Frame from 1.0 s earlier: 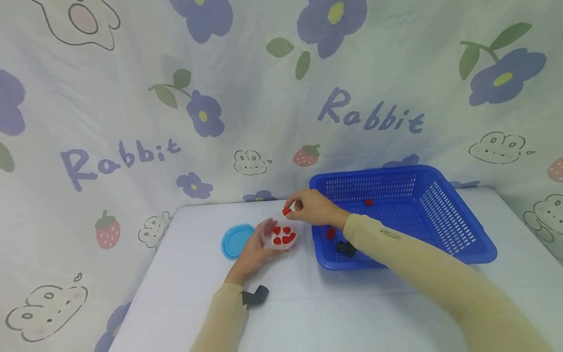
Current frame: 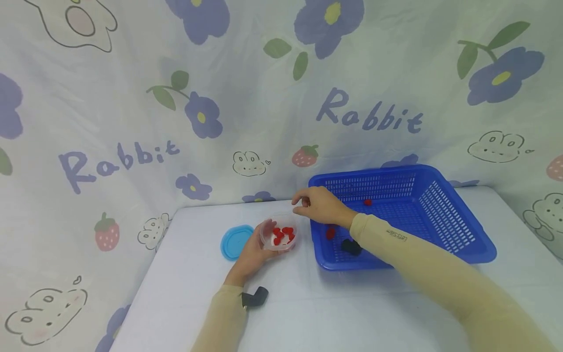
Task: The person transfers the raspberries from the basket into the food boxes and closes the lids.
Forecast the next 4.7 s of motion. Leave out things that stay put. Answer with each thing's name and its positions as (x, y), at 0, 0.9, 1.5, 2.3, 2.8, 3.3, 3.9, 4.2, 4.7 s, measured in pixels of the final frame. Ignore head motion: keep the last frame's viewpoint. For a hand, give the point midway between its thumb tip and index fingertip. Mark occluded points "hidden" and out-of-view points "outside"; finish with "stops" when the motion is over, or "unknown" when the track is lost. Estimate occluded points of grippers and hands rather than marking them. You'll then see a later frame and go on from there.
red raspberry: (368, 202) (368, 202) (368, 202) (368, 202) (368, 202) (368, 203) (359, 199) (352, 196) (343, 195)
right hand: (283, 210) (324, 198) (351, 194) (359, 201) (363, 206) (364, 205) (353, 202) (345, 199) (336, 198)

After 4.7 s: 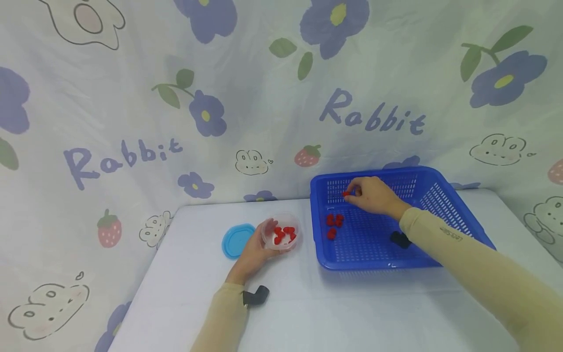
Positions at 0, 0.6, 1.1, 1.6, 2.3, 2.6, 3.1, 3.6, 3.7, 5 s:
red raspberry: (346, 195) (328, 196) (315, 199) (301, 207) (288, 217) (284, 219) hidden hidden hidden hidden
right hand: (338, 198) (321, 200) (308, 203) (293, 210) (279, 220) (276, 222) (271, 221) (290, 205) (293, 204) (330, 208)

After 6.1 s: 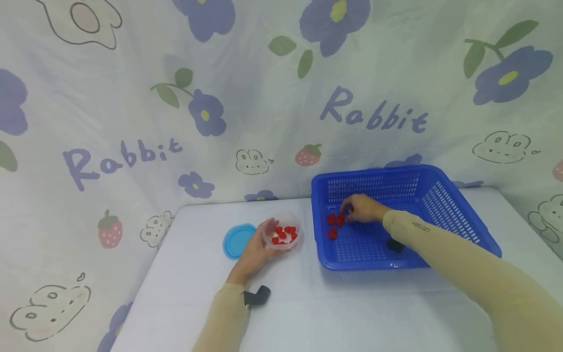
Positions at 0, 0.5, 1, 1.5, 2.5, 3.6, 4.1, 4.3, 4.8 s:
red raspberry: (340, 217) (341, 216) (339, 206) (339, 196) (312, 202) (283, 212) hidden hidden hidden
right hand: (335, 218) (334, 219) (330, 210) (330, 200) (303, 208) (274, 218) (277, 217) (279, 212) (294, 203)

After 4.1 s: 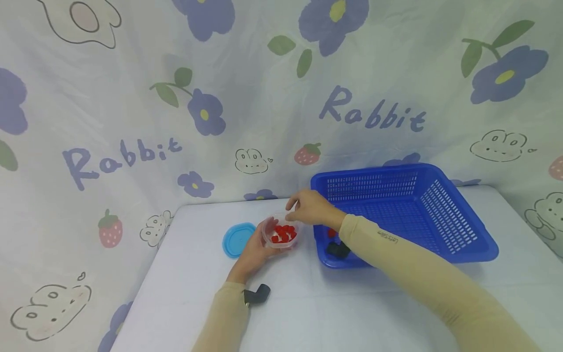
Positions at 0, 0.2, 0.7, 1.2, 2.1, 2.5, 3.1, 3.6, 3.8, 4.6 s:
red raspberry: (339, 221) (339, 221) (339, 221) (339, 221) (339, 221) (339, 221) (338, 222) (335, 214) (332, 208) (333, 200)
right hand: (277, 216) (279, 210) (293, 202) (309, 201) (328, 210) (329, 215) (330, 224) (328, 215) (325, 210) (323, 206)

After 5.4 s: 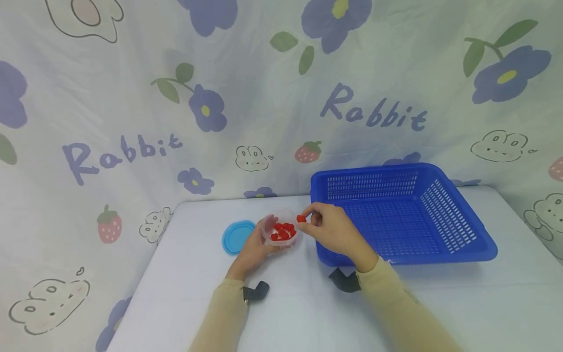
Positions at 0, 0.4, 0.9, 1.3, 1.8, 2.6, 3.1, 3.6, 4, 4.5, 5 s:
red raspberry: (301, 218) (282, 221) (275, 226) (278, 227) (280, 227) hidden hidden hidden hidden hidden hidden
right hand: (292, 223) (273, 223) (263, 228) (267, 228) (269, 227) (261, 226) (267, 218) (278, 207) (298, 190) (313, 182) (318, 194)

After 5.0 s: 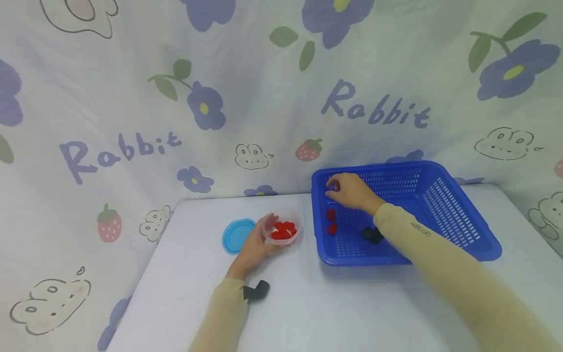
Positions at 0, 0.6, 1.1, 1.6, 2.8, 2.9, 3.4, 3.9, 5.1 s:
red raspberry: (331, 212) (331, 212) (331, 211) (332, 209) (329, 192) (330, 191) (331, 196) (305, 212) (265, 225)
right hand: (318, 192) (323, 210) (323, 214) (325, 213) (321, 197) (322, 197) (322, 203) (299, 217) (259, 229)

